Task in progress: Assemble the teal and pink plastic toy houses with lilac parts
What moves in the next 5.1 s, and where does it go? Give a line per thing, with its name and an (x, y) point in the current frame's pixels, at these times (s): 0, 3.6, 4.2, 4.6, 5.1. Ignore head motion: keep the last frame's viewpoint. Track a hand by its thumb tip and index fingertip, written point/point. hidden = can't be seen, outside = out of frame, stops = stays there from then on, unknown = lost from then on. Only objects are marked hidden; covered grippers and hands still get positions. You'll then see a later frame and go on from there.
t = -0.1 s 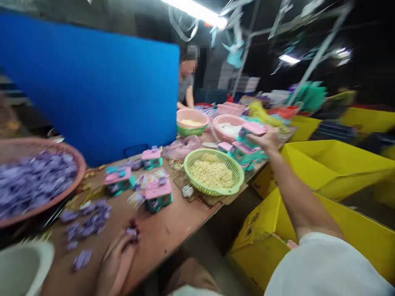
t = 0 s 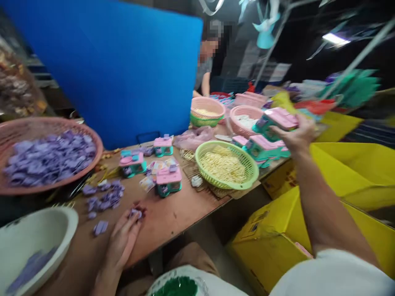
teal and pink toy house: (276, 123) (147, 215) stops
small lilac plastic part: (136, 214) (121, 195) (118, 197) (123, 191) (134, 194)
left hand: (137, 215)/(135, 206) (123, 191)/(121, 188) (121, 192)/(119, 188) (124, 189)/(123, 185) (128, 198)/(127, 190)

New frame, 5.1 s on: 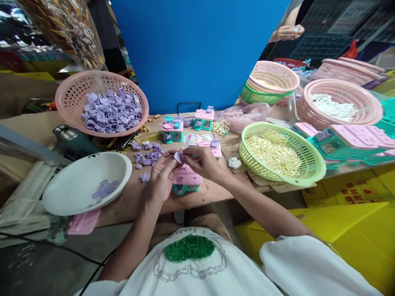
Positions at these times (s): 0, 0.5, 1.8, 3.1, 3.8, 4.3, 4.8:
teal and pink toy house: (212, 149) (212, 149) (212, 149) (212, 149) (212, 149) (235, 124) (250, 115)
small lilac plastic part: (179, 156) (196, 167) (195, 168) stops
left hand: (179, 158)/(176, 152) (193, 184)/(195, 173) (195, 187)/(197, 171) (195, 183)/(191, 167) (186, 190)/(176, 161) (203, 142)/(197, 134) (206, 145)/(202, 132)
right hand: (179, 156)/(179, 162) (195, 163)/(199, 167) (191, 170)/(194, 172) (188, 168)/(201, 172) (208, 159)/(213, 136) (229, 134)/(242, 121) (243, 128)/(264, 109)

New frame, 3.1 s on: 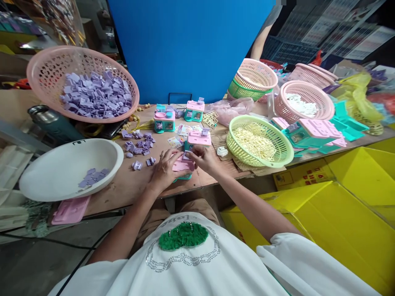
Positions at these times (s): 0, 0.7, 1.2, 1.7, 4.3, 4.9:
teal and pink toy house: (199, 140) (199, 140) (226, 112) (240, 103) (202, 151) (202, 151)
bunch of sticker sheets: (184, 132) (184, 132) (184, 132) (184, 132) (197, 119) (219, 111)
left hand: (188, 168)/(184, 153) (179, 175)/(169, 148) (195, 132)/(189, 125) (197, 136)/(193, 124) (190, 108)/(191, 115) (181, 140)/(179, 138)
right hand: (182, 153)/(194, 158) (199, 147)/(204, 126) (220, 122)/(232, 112) (233, 116)/(250, 100) (194, 115)/(199, 112) (214, 108)/(217, 110)

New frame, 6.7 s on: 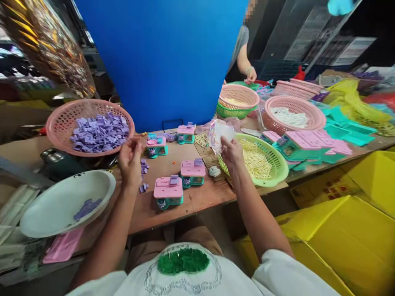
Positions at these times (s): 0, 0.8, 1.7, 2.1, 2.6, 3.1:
bunch of sticker sheets: (220, 136) (217, 136) (216, 135) (217, 135) (207, 135) (206, 136)
left hand: (143, 140)/(139, 139) (140, 193)/(143, 193) (153, 144)/(150, 141) (154, 145)/(150, 143) (161, 150)/(156, 149) (164, 153)/(161, 151)
right hand: (219, 135)/(222, 133) (214, 136)/(219, 135) (214, 135)/(219, 133) (215, 135)/(220, 133) (204, 135)/(211, 133) (203, 137)/(209, 136)

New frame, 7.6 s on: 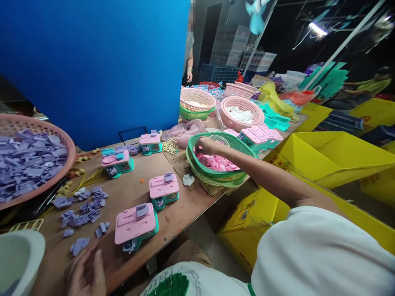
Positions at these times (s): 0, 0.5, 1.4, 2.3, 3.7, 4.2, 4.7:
round pink plastic dish: hidden (182, 157) (100, 255) (94, 229) (122, 231) (123, 228) (125, 230)
right hand: (197, 151)/(197, 152) (186, 161)/(185, 163) (159, 208)/(151, 191) (125, 167)/(112, 150) (138, 230)/(131, 237) (139, 233)/(127, 238) (219, 135)/(215, 135)

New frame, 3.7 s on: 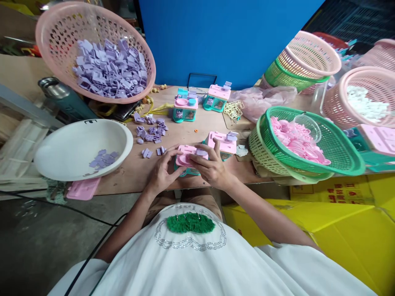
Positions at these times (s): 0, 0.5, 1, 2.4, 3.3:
tiny pale plastic part: hidden hidden (330, 108) (203, 148) (180, 149)
left hand: (185, 166)/(184, 154) (183, 165)/(187, 159) (180, 165)/(183, 155) (202, 149)/(201, 149) (186, 164)/(182, 151)
right hand: (195, 164)/(187, 167) (194, 167)/(183, 166) (332, 114)/(321, 112) (208, 147)/(204, 148) (184, 152)/(185, 155)

